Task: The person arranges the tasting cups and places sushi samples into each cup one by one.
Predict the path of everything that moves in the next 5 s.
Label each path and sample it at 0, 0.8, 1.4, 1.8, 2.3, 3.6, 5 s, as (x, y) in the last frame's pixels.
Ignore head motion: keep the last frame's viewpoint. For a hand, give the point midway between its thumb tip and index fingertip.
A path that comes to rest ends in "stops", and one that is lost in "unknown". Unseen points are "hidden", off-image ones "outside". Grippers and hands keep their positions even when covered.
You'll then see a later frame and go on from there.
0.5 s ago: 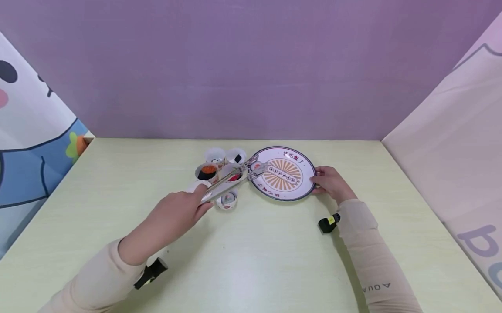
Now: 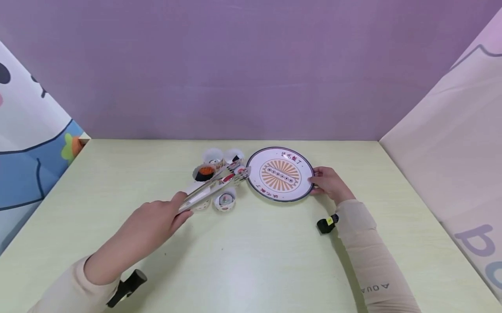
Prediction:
metal serving tongs: (210, 187) (185, 197) (170, 203) (171, 204) (167, 207) (167, 206) (143, 176)
sushi roll piece with red center: (242, 171) (215, 179) (203, 184) (203, 186) (200, 189) (201, 194) (201, 197)
left hand: (186, 211) (158, 224) (140, 233) (141, 233) (141, 236) (140, 234) (127, 197)

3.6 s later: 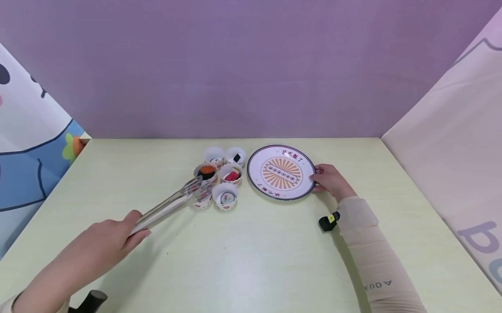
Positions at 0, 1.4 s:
metal serving tongs: (169, 205) (144, 175)
left hand: (142, 234) (129, 197)

